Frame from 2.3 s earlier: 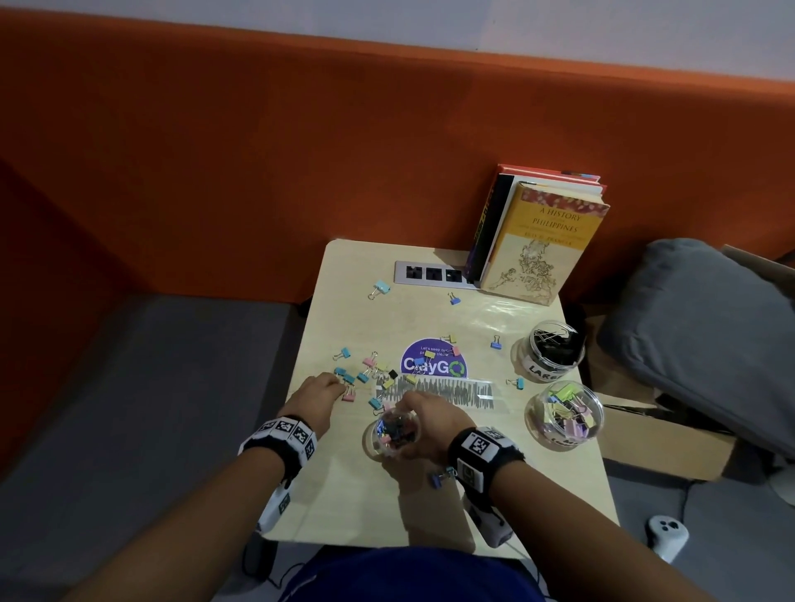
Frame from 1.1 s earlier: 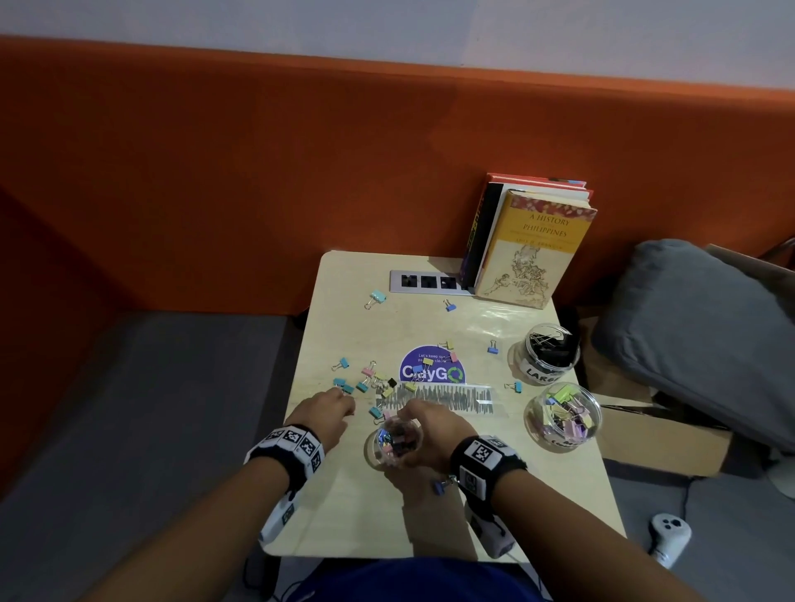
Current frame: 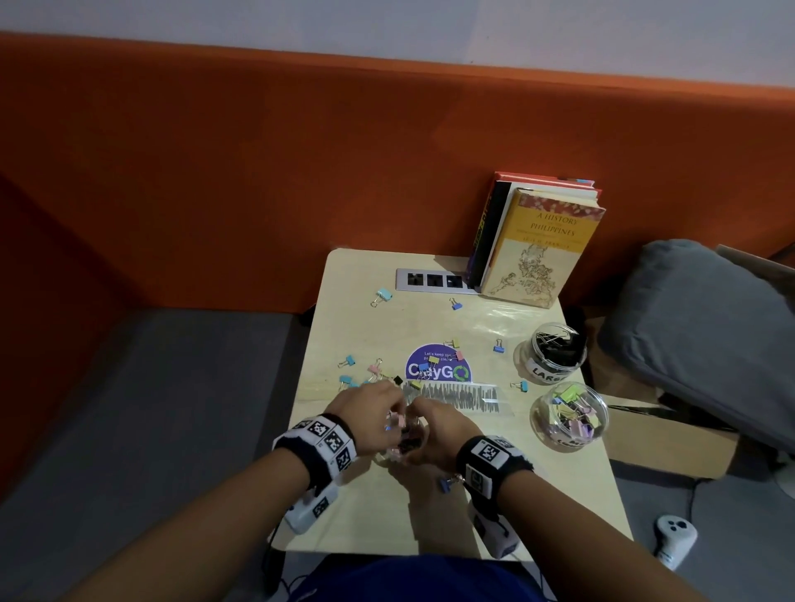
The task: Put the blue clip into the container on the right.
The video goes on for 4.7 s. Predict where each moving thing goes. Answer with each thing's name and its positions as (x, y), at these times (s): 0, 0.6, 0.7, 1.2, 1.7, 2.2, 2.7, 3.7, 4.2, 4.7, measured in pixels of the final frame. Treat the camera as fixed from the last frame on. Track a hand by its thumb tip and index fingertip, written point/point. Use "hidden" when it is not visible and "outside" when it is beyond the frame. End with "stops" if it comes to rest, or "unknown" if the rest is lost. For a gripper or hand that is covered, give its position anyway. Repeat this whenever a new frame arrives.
small clear clip container: (405, 434) (381, 438) (371, 436) (358, 431) (360, 429) (359, 428) (380, 429) stops
left hand: (399, 426)/(399, 410) (382, 457)/(386, 412) (372, 453)/(373, 410) (361, 445)/(358, 402) (361, 445)/(357, 402) (362, 447)/(358, 403) (383, 451)/(380, 408) stops
right hand: (406, 458)/(410, 418) (396, 455)/(390, 418) (405, 430)/(394, 412) (390, 417)/(395, 416) (368, 423)/(366, 404) (448, 424)/(451, 425) (472, 451)/(473, 439) (459, 425)/(462, 416) (411, 420)/(406, 406) (451, 426)/(456, 427)

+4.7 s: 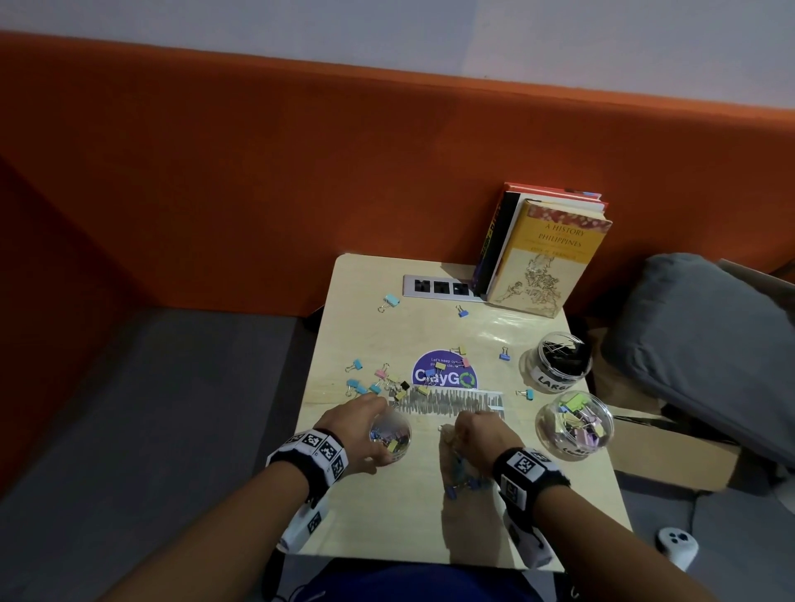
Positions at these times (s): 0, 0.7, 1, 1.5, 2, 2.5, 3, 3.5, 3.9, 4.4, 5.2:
small clear clip container: (389, 436) (390, 436) (390, 436) (410, 443) (424, 440) stops
clear tub of pastel clips: (578, 425) (578, 425) (578, 425) (578, 425) (574, 414) (538, 412) (524, 407) (523, 408) (524, 406) (525, 407) (577, 421)
large light blue binder clip: (391, 299) (391, 299) (391, 299) (391, 299) (391, 299) (391, 299) (396, 302) (434, 320) (472, 338) (527, 400) (577, 413)
left hand: (393, 455)/(391, 411) (392, 453)/(390, 411) (393, 454)/(390, 411) (411, 458)/(412, 416) (433, 459)/(432, 410) (390, 336)/(387, 330) (382, 310)/(393, 292) (391, 319)/(392, 308) (480, 339)/(471, 333) (533, 376)/(524, 365) (419, 469)/(429, 408)
right hand: (458, 432)/(463, 433) (455, 434)/(458, 433) (415, 436)/(409, 424) (459, 422)/(456, 415) (550, 418)/(603, 387) (528, 433)/(554, 385) (526, 423)/(536, 377) (527, 429)/(538, 377) (528, 433)/(538, 375) (528, 435)/(539, 374) (583, 440)/(586, 391)

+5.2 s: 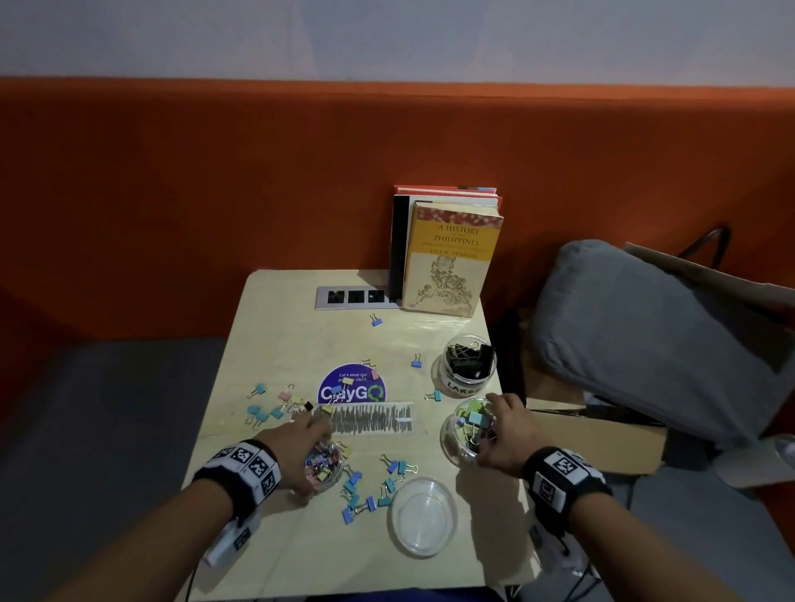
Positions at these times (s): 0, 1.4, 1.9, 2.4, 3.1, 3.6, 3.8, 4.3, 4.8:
left hand: (310, 497)/(329, 429) (319, 483)/(323, 433) stops
right hand: (477, 448)/(489, 394) (389, 446)/(388, 442) (380, 438)/(369, 437) (390, 461)/(393, 456) (388, 454)/(388, 456) (365, 443)/(364, 443) (331, 449)/(327, 444) (372, 497)/(383, 475) (367, 463)/(382, 463)

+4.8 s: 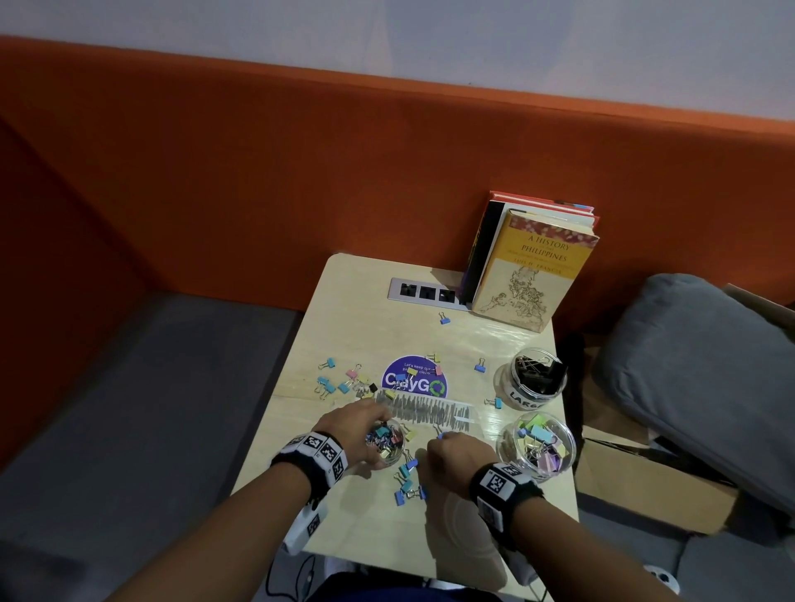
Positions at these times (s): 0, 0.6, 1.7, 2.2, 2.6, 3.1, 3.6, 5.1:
right hand: (426, 453)/(438, 456) (421, 447)/(417, 439) (418, 481)/(427, 472) (408, 439)/(403, 419) (462, 430)/(458, 428) (447, 443)/(448, 451) (441, 436)/(453, 432) (412, 458)/(415, 451)

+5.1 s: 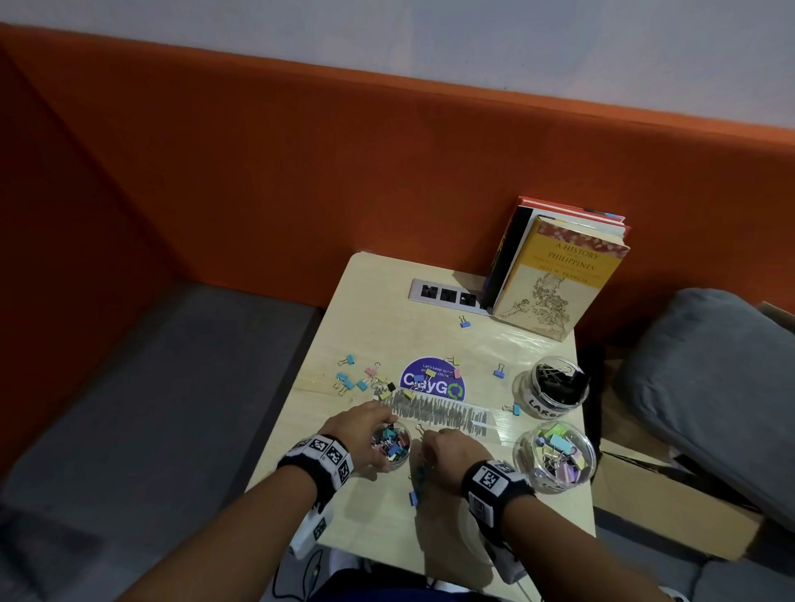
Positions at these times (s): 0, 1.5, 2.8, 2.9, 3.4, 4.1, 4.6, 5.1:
right hand: (429, 459)/(431, 452) (437, 457)/(432, 457) (420, 484)/(417, 471) (417, 499)/(412, 479) (420, 474)/(426, 447) (435, 447)/(432, 445) (419, 427)/(413, 433) (428, 483)/(426, 468)

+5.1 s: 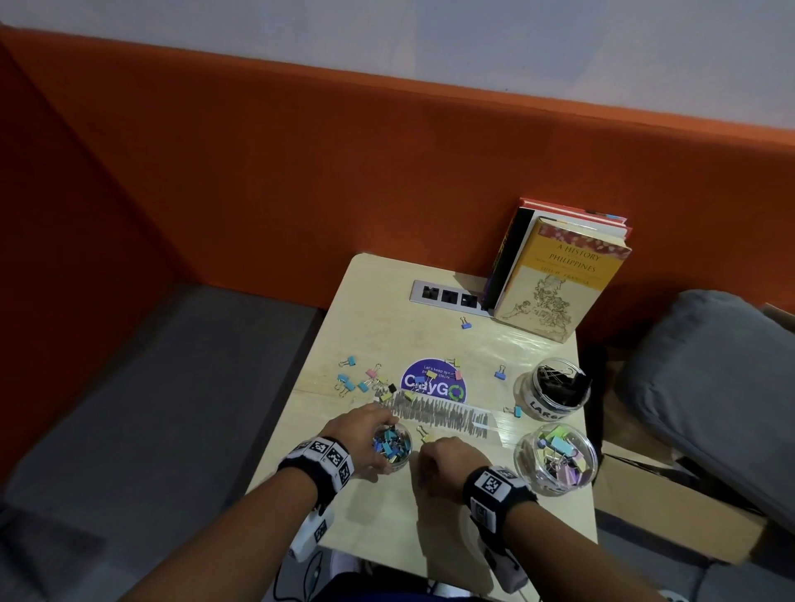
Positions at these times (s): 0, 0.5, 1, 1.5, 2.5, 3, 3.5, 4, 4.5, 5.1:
small clear clip container: (391, 446) (392, 444) (391, 445) (392, 446) (391, 442) (425, 439) (436, 436) (436, 435) (435, 435) (429, 435)
left hand: (390, 466)/(393, 419) (390, 465)/(393, 417) (389, 469)/(391, 424) (390, 466)/(392, 417) (388, 471)/(394, 426) (397, 442)/(409, 410) (368, 414)/(386, 390) (369, 426)/(376, 397) (405, 423)/(407, 407) (384, 410)/(389, 404)
right hand: (428, 485)/(426, 470) (437, 462)/(435, 459) (413, 420)/(405, 417) (435, 429)/(436, 428) (401, 456)/(401, 414) (420, 461)/(425, 410) (438, 456)/(443, 420) (437, 454)/(441, 418) (436, 453)/(441, 416) (427, 455)/(438, 416)

